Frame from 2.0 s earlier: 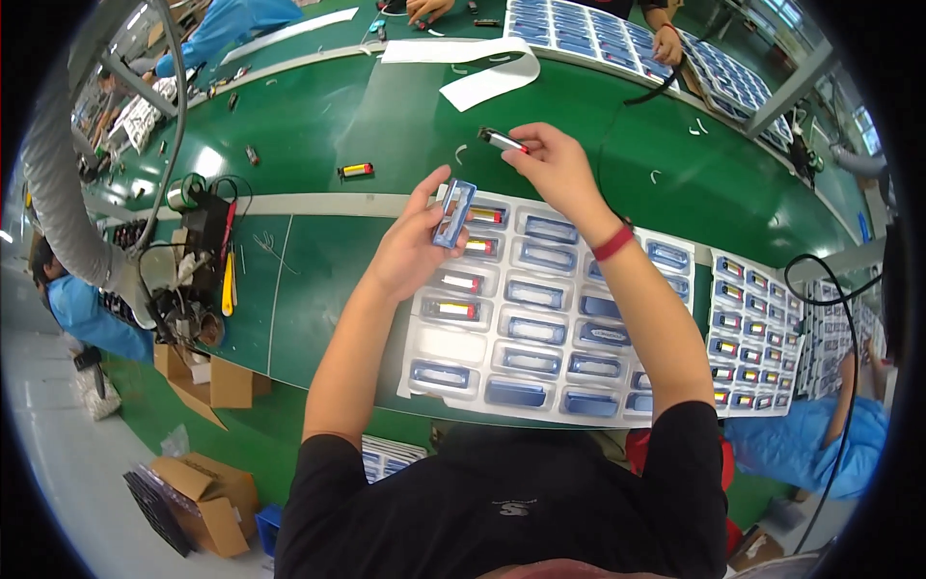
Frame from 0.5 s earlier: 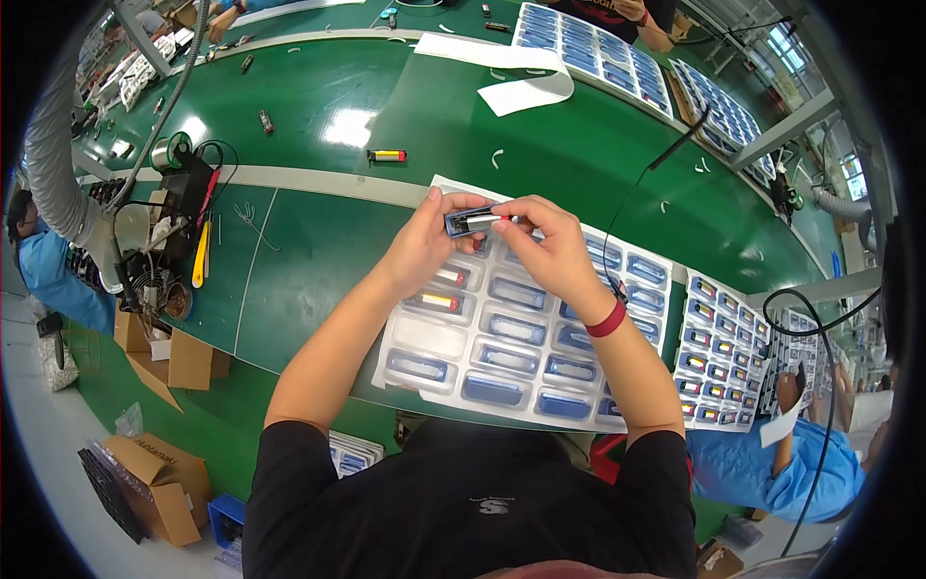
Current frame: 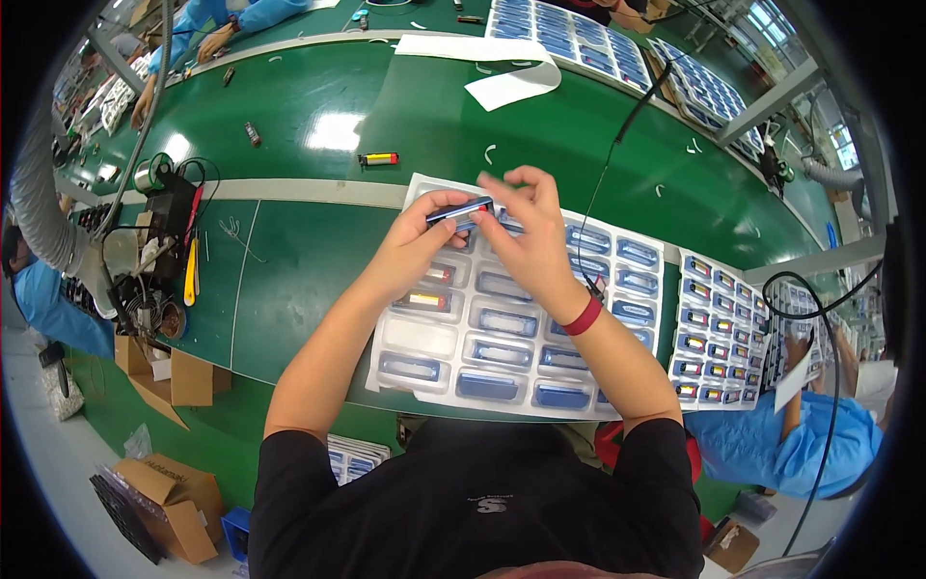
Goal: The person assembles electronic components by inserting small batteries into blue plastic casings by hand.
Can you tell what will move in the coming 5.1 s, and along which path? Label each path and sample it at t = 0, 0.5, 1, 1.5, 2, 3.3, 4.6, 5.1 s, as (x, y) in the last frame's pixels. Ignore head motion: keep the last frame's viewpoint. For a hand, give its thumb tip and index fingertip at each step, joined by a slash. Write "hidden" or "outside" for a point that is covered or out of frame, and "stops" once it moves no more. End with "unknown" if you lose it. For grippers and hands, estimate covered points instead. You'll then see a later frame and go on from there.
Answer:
blue plastic casing: (459, 211) (468, 220) (394, 262) (427, 337) stops
small battery with red end: (464, 210) (452, 252) (439, 295) (427, 337) stops
blue plastic casing: (409, 368) (409, 368) (409, 368) (409, 368) (377, 328) (490, 257) (457, 270) (406, 374)
small battery with red end: (379, 158) (379, 158) (379, 158) (420, 141) (464, 246) (494, 262) hidden hidden
left hand: (455, 221)/(468, 200) (448, 231)/(458, 207) (376, 271)/(392, 253) (410, 344)/(410, 331) (406, 344)/(384, 330) (494, 279)/(498, 241) (442, 285)/(452, 251) (386, 374)/(400, 365)
right hand: (491, 204)/(490, 178) (492, 230)/(488, 207) (441, 194)/(439, 175) (428, 149)/(431, 139) (500, 252)/(478, 238) (524, 266)/(517, 253) (491, 281)/(484, 258) (382, 156)/(369, 143)

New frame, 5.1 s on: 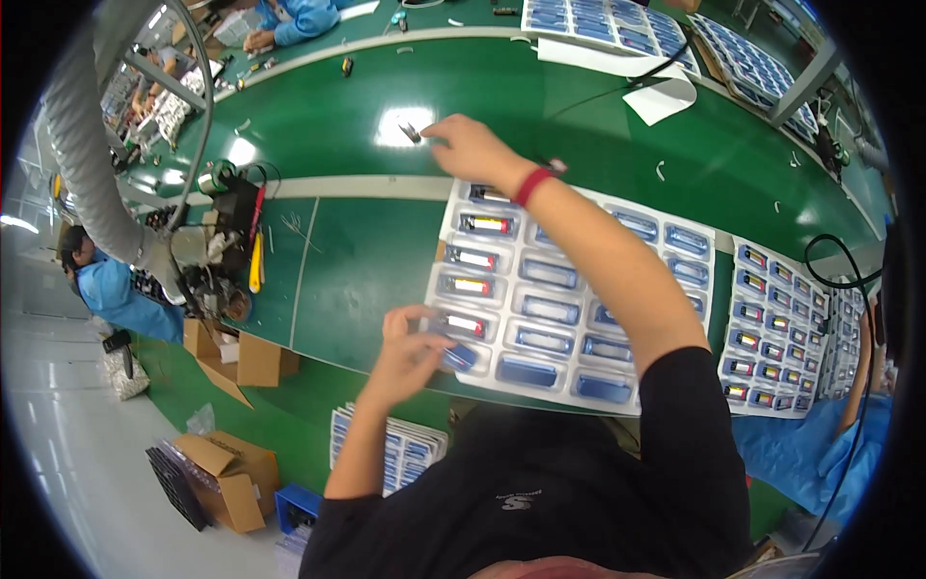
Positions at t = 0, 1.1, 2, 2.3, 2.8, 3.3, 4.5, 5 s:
blue plastic casing: hidden (591, 183) (561, 181) (568, 175) (579, 180) (594, 187) (591, 189) (593, 179)
small battery with red end: (409, 132) (663, 166) (585, 154) (599, 158) (606, 174) (606, 186) (601, 189) (602, 180)
left hand: (437, 352)/(450, 344) (568, 196)/(569, 185) (587, 205)/(577, 172) (587, 196)/(583, 168) (586, 195)/(601, 166) (584, 216)/(603, 172) (596, 210)/(607, 177) (589, 190)/(605, 170)
right hand: (435, 147)/(423, 136) (659, 180)/(646, 164) (599, 164)/(589, 156) (616, 172)/(608, 159) (629, 187)/(623, 171) (623, 200)/(619, 187) (619, 197)/(613, 188) (633, 186)/(645, 163)

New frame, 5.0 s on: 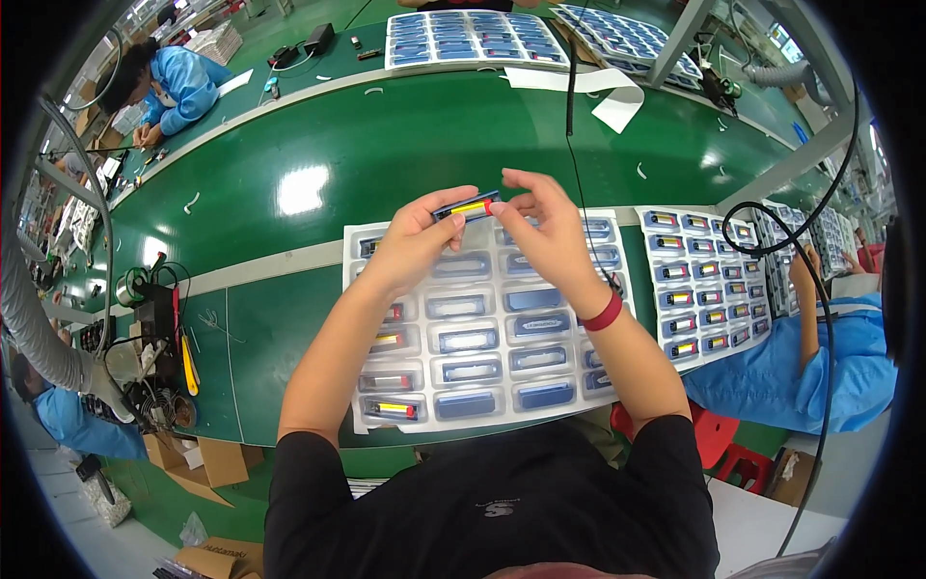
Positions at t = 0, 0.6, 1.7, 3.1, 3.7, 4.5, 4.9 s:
blue plastic casing: (464, 207) (469, 214) (471, 239) (456, 237) stops
small battery with red end: (469, 208) hidden hidden (457, 236) stops
blue plastic casing: (460, 266) (460, 266) (460, 266) (252, 169) (423, 199) (432, 192) (451, 202)
small battery with red end: hidden hidden (166, 254) hidden (472, 192) (497, 173) (472, 199)
left hand: (464, 218)/(476, 193) (458, 223)/(467, 196) (471, 278)/(472, 267) (257, 177)/(253, 156) (437, 194)/(436, 167) (435, 184)/(438, 171) (426, 179)/(466, 174)
right hand: (506, 201)/(512, 173) (494, 222)/(485, 201) (481, 226)/(481, 223) (497, 192)/(508, 177) (473, 172)/(462, 170) (514, 180)/(506, 159) (487, 199)/(481, 180)

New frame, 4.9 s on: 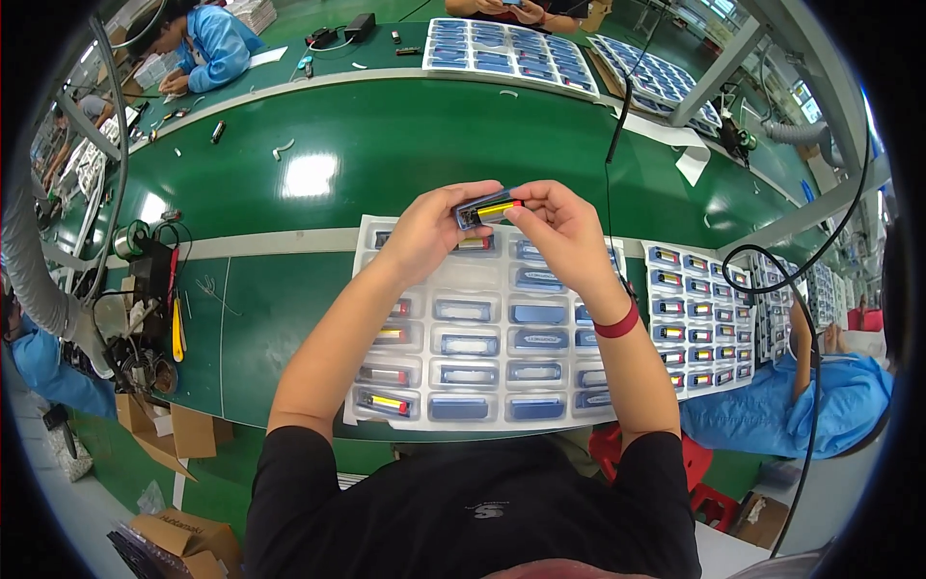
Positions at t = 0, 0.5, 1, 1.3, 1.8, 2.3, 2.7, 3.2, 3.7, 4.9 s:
blue plastic casing: (485, 208) (486, 211) (484, 208) (490, 205) (531, 235) (497, 207) (483, 183) (480, 234) (481, 262) (468, 273)
small battery with red end: (493, 210) (493, 205) (491, 210) (494, 208) hidden hidden hidden (485, 232) hidden (470, 273)
blue plastic casing: (462, 310) (462, 310) (462, 310) (462, 310) (462, 310) (462, 310) (462, 310) (462, 310) (462, 310) (449, 180)
small battery with red end: (171, 216) (171, 216) (171, 216) (171, 216) (171, 216) (171, 216) (171, 216) (171, 216) (171, 216) (397, 128)
left hand: (457, 183)/(494, 184) (479, 199)/(502, 187) (481, 220)/(498, 192) (482, 219)/(503, 191) (496, 245)/(525, 217) (478, 217)/(495, 190) (469, 195)/(478, 163) (458, 216)/(471, 181) (459, 289)/(463, 278) (452, 205)/(467, 148)
right hand: (513, 211)/(509, 193) (506, 210)/(508, 189) (505, 214)/(509, 185) (513, 214)/(522, 184) (556, 247)/(548, 223) (518, 215)/(518, 195) (510, 195)/(514, 169) (508, 231)/(504, 210) (480, 239)/(482, 234) (455, 160)/(453, 136)

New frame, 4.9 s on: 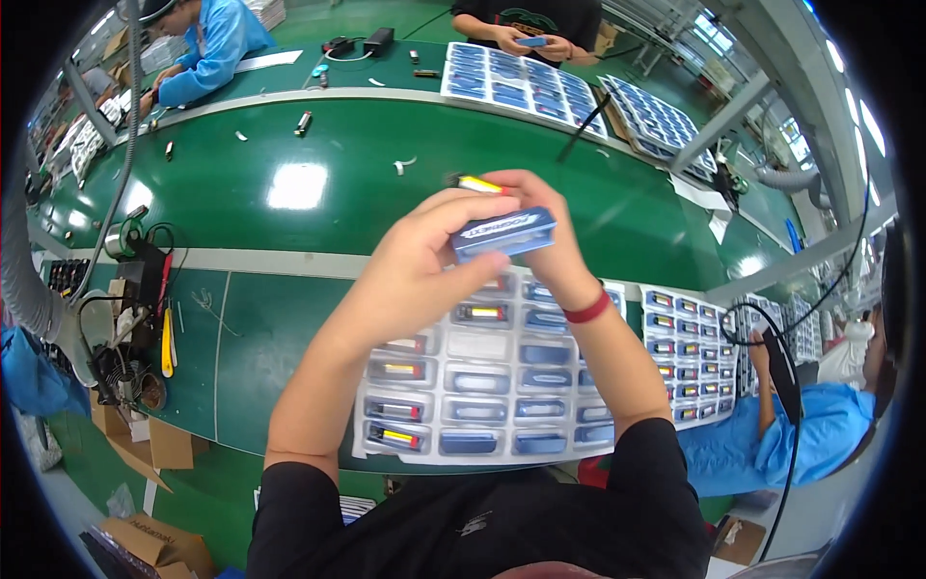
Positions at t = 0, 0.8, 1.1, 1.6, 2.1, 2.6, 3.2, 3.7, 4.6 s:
blue plastic casing: (502, 234) (509, 261) (526, 259) (527, 257) (528, 250) (544, 262) (489, 313) (486, 326) (480, 349)
small battery with red end: (479, 185) (603, 266) (553, 268) (543, 260) (542, 255) (517, 284) (493, 313) (488, 327) (481, 349)
blue plastic casing: (479, 382) (479, 382) (479, 382) (479, 382) (479, 382) (479, 382) (479, 382) (473, 346) (455, 240)
small battery with red end: (302, 123) (302, 123) (302, 123) (302, 123) (302, 123) (302, 123) (302, 123) (302, 123) (452, 198)
left hand: (500, 258)/(518, 202) (494, 254)/(509, 214) (493, 227)/(530, 230) (482, 215)/(529, 233) (515, 260)/(527, 233) (502, 261)/(523, 238) (469, 299)/(475, 275) (481, 378)/(480, 373) (425, 258)/(454, 209)
right hand: (487, 204)/(484, 179) (574, 270)/(579, 236) (547, 258)/(547, 240) (541, 256)/(546, 243) (547, 247)/(548, 230) (557, 266)/(557, 243) (500, 318)/(496, 306) (441, 204)/(427, 194) (444, 211)/(446, 185)

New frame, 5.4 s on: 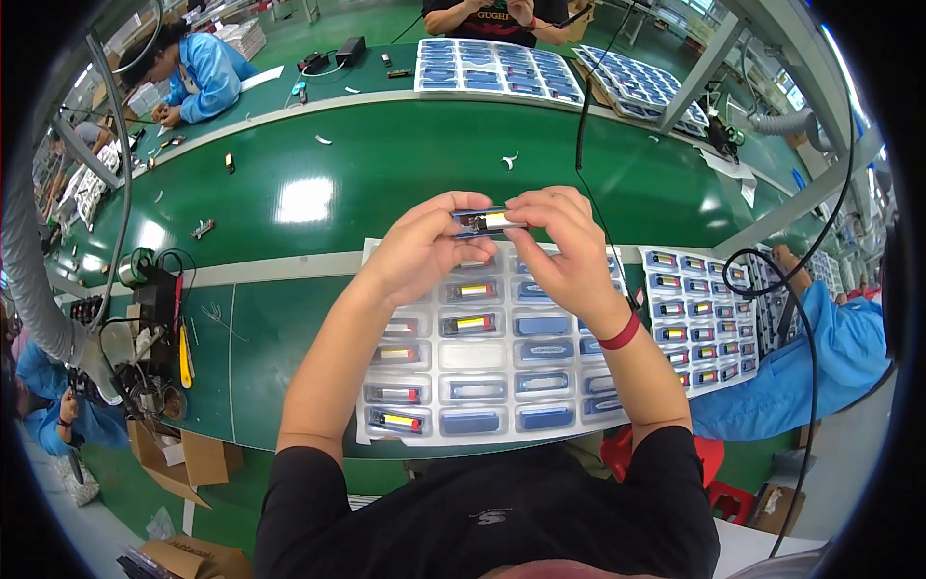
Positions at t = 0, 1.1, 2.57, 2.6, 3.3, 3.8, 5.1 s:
blue plastic casing: (482, 223) (491, 216) (481, 351) (481, 351) hidden hidden hidden
blue plastic casing: (477, 388) (477, 388) (477, 388) (477, 388) (522, 355) (446, 221) (483, 217)
small battery with red end: (203, 229) (203, 229) (203, 229) (203, 229) (203, 229) (245, 201) (484, 212)
left hand: (454, 222)/(484, 202) (473, 226)/(483, 195) (464, 387)/(467, 378) (459, 397)/(465, 388) (493, 372)/(509, 345) (483, 250)/(430, 144) (446, 188)/(490, 195)
right hand: (517, 234)/(514, 216) (519, 229)/(517, 192) (487, 350)/(486, 343) (481, 353)/(484, 348) (332, 220)/(329, 215) (293, 219)/(281, 219) (516, 208)/(512, 197)

